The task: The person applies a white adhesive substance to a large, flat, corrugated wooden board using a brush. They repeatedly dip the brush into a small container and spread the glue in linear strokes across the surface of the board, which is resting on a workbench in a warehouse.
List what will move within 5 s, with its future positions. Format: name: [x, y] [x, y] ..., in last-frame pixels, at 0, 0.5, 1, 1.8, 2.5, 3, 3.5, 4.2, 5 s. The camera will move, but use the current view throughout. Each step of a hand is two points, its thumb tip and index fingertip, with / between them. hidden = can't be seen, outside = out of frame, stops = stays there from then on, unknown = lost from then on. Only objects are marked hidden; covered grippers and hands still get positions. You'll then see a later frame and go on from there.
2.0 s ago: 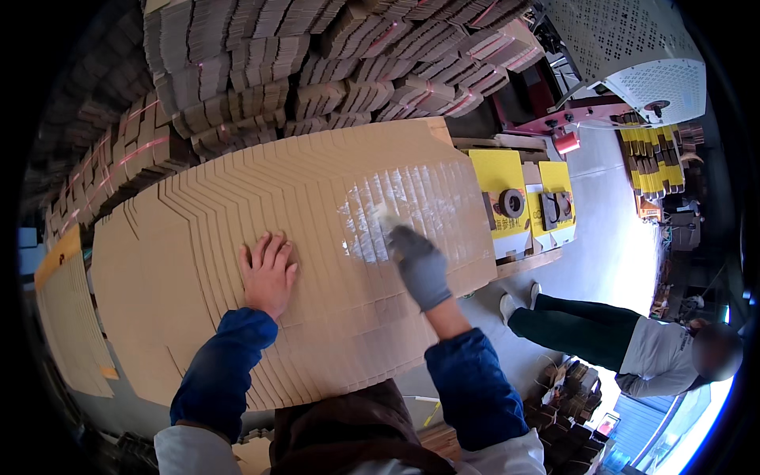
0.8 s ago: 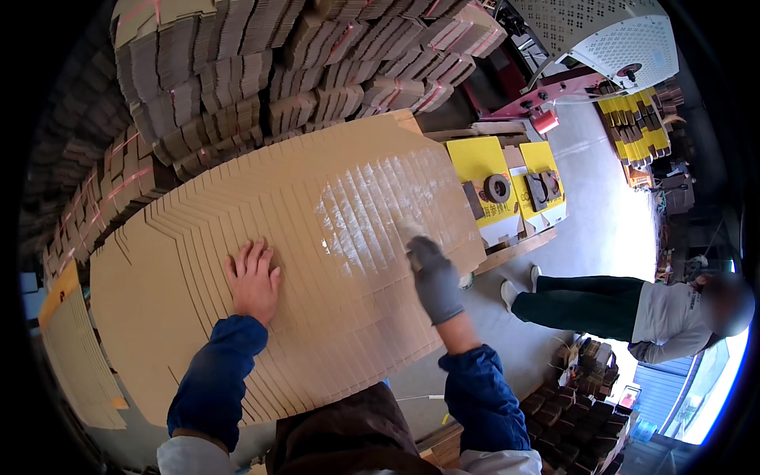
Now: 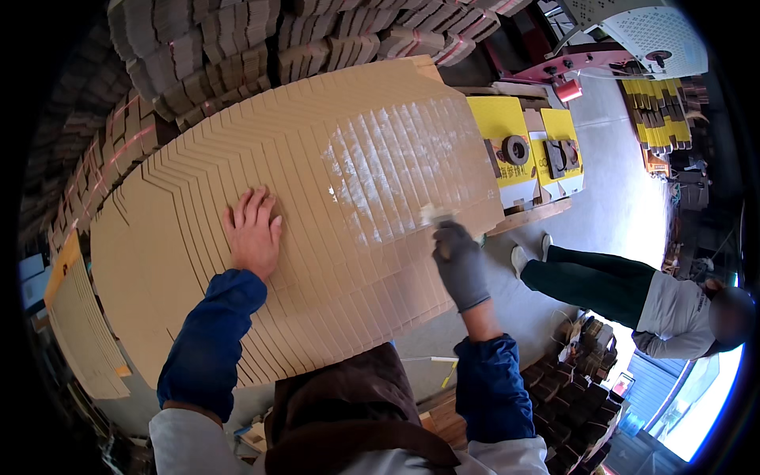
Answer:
glue brush with wooden handle: [439, 221] [450, 220] [480, 202] [397, 228] [609, 245] [429, 177] [424, 151] [467, 107] [325, 150]
left hand: [275, 222]/[270, 200] [278, 219]/[275, 198] [272, 222]/[269, 200] [269, 226]/[266, 202] [265, 219]/[259, 200] [271, 229]/[266, 205] [273, 230]/[267, 206] [272, 234]/[268, 210] [293, 224]/[284, 201]
right hand: [437, 248]/[435, 237] [448, 249]/[444, 241] [477, 226]/[477, 216] [428, 250]/[417, 236] [611, 267]/[609, 258] [430, 206]/[424, 194] [442, 159]/[441, 151] [459, 122]/[459, 114] [350, 158]/[346, 151]

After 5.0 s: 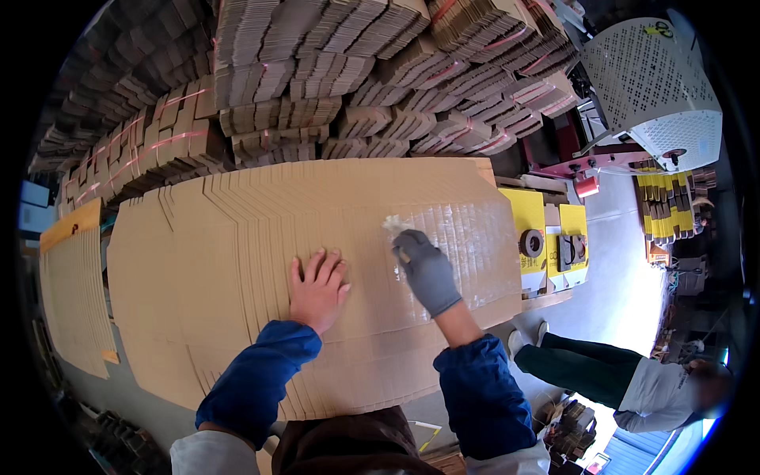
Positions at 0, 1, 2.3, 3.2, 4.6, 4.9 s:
glue brush with wooden handle: [397, 234] [426, 236] [448, 274] [437, 316] [503, 302] [516, 294]
right hand: [417, 246]/[415, 240] [430, 242]/[429, 238] [442, 294]/[438, 288] [422, 345]/[422, 336] [483, 327]/[483, 319] [502, 311]/[503, 303]

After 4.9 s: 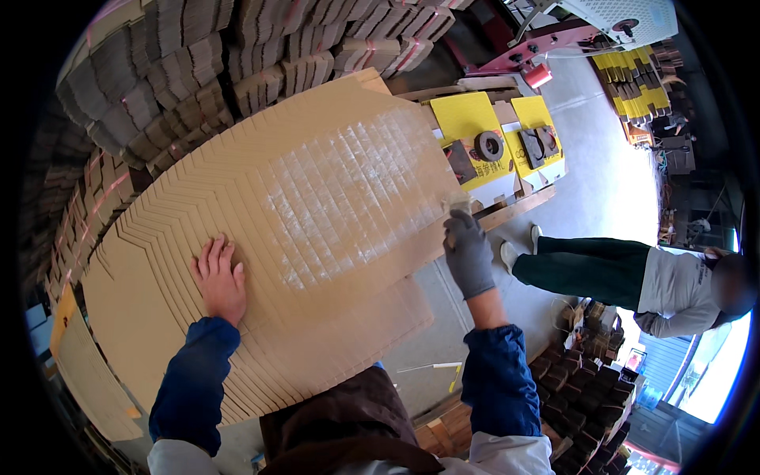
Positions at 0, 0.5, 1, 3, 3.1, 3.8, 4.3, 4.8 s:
glue brush with wooden handle: [460, 210] [383, 239] [435, 160] [455, 184] [469, 182] [274, 232] [280, 184] [273, 186]
left hand: [236, 266]/[230, 245] [236, 268]/[230, 247] [237, 270]/[230, 248] [242, 269]/[233, 247] [244, 266]/[236, 244] [208, 307]/[195, 288] stops
right hand: [449, 235]/[447, 225] [388, 267]/[380, 254] [426, 187]/[418, 175] [457, 201]/[457, 192] [468, 199]/[467, 192] [284, 265]/[277, 258] [288, 190]/[287, 185] [267, 210]/[265, 206]

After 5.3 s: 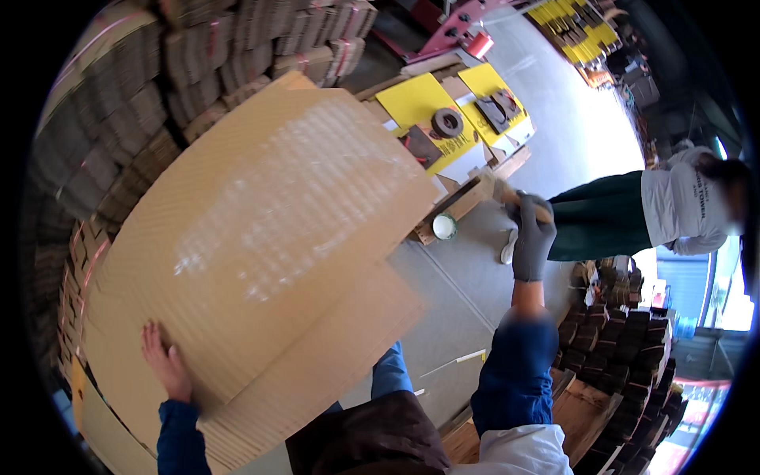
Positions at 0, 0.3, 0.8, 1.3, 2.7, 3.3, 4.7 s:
glue brush with wooden handle: [507, 195] [460, 239] [446, 230] [447, 232] [452, 242] [484, 247] [180, 299]
left hand: [172, 348]/[155, 325] [152, 356]/[133, 337] unknown
right hand: [521, 199]/[515, 195] [466, 240]/[464, 240] [444, 228]/[444, 228] [446, 231]/[446, 231] [463, 250]/[457, 247] [515, 253]/[502, 243] [185, 312]/[182, 305]

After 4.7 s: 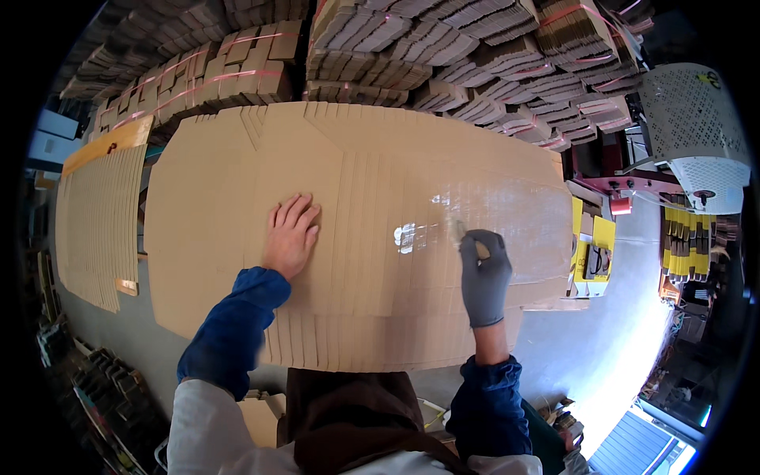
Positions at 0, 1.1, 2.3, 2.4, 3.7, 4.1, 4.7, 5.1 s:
glue brush with wooden handle: [464, 235] [398, 190] [403, 229] [454, 225] [468, 289] [484, 262] [488, 231] [461, 200]
right hand: [457, 245]/[459, 239] [414, 209]/[412, 198] [422, 263]/[417, 249] [450, 251]/[449, 239] [464, 311]/[468, 301] [473, 284]/[475, 275] [472, 246]/[476, 238] [463, 216]/[467, 209]

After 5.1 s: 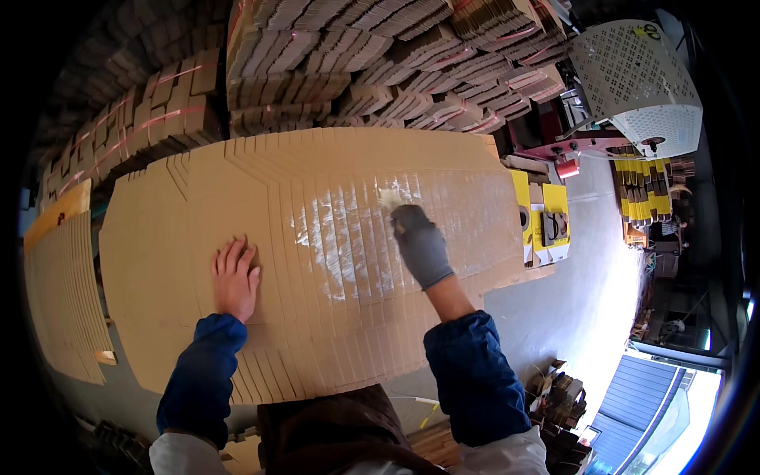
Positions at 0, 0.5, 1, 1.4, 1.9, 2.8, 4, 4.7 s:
glue brush with wooden handle: [393, 208] [405, 190] [399, 193] [288, 203] [295, 199] [357, 195] [413, 189] [373, 225]
left hand: [253, 271]/[250, 249] [254, 273]/[252, 252] [262, 270]/[257, 250] [270, 269]/[264, 248] [270, 270]/[264, 250] [264, 272]/[259, 251] [258, 272]/[255, 251] unknown
right hand: [398, 223]/[401, 215] [416, 193]/[416, 189] [397, 191]/[397, 191] [300, 194]/[299, 194] [302, 192]/[303, 193] [353, 215]/[351, 207] [417, 202]/[416, 195] [360, 244]/[354, 236]

